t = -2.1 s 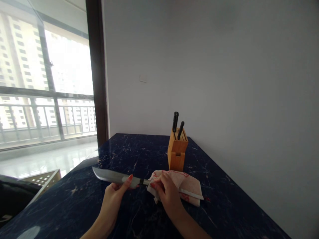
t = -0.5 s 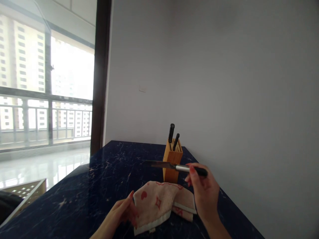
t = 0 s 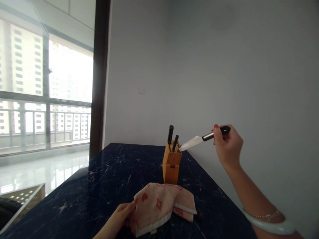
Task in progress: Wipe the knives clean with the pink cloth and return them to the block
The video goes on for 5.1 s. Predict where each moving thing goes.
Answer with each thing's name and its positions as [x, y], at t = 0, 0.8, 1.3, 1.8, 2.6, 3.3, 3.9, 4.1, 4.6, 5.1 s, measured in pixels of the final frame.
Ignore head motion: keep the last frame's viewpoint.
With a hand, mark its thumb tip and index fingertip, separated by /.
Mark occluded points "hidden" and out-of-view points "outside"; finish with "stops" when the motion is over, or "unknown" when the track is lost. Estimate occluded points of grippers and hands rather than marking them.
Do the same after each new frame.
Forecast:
black-handled knife with steel bolster: [203, 138] [195, 132] [179, 144] stops
pink patterned cloth: [163, 205] [163, 205] [163, 205] [163, 205] [165, 204] [167, 200] [164, 200] [164, 201] [160, 203] [168, 199]
left hand: [140, 198]/[137, 220] [139, 198]/[136, 221] [137, 197]/[136, 217] [138, 197]/[138, 218] [135, 203]/[138, 192] [143, 192]/[140, 195] [138, 187]/[139, 190] [139, 188]/[137, 191] [139, 197]/[137, 191] [147, 190]/[145, 179]
right hand: [215, 127]/[214, 131] [201, 119]/[204, 126] [178, 131]/[180, 136] [186, 170]/[184, 169] [190, 197]/[192, 195] [192, 183]/[193, 185] [190, 185]/[191, 188] [189, 186]/[190, 188] [177, 191]/[175, 187] [152, 216]/[152, 206]

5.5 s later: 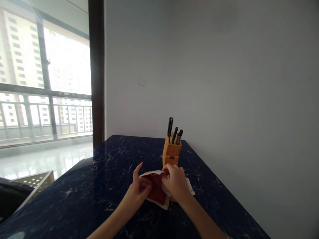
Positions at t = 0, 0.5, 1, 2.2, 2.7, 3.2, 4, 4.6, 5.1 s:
pink patterned cloth: [164, 188] [165, 182] [165, 179] [154, 179] [155, 183] [159, 184] [162, 185] [165, 186] [169, 184]
left hand: [151, 183]/[142, 164] [149, 204]/[157, 196] [149, 192]/[151, 193] [128, 178]/[128, 182] [128, 181]/[134, 176] [123, 175]/[127, 179] [134, 184]/[139, 184] [135, 183]/[139, 182] [153, 205]/[161, 193]
right hand: [165, 174]/[163, 173] [165, 158]/[165, 159] [165, 154]/[165, 154] [155, 154]/[152, 153] [145, 163]/[145, 161] [134, 179]/[136, 174] [195, 183]/[197, 190] [194, 184]/[196, 191] [188, 168]/[192, 172]

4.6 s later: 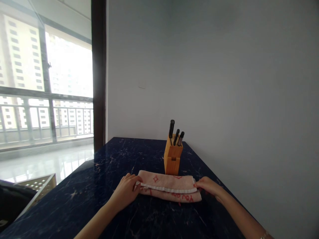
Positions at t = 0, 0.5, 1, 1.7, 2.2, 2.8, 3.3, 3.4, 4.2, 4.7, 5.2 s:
pink patterned cloth: [168, 187] [173, 185] [165, 186] [161, 184] [161, 185] [168, 185] [178, 184] stops
wooden knife block: [173, 157] [173, 157] [173, 157] [173, 157] [173, 157] [173, 157] [173, 157] [173, 157] [175, 155] [183, 157] [183, 156]
left hand: [139, 184]/[143, 183] [158, 205]/[165, 194] [140, 193]/[146, 188] [137, 188]/[140, 189] [141, 188]/[148, 190] [143, 190]/[152, 188] [142, 189]/[149, 190] [142, 189]/[149, 189] [143, 190]/[149, 193] stops
right hand: [196, 185]/[198, 191] [190, 169]/[194, 172] [161, 171]/[163, 166] [138, 175]/[141, 170] unknown

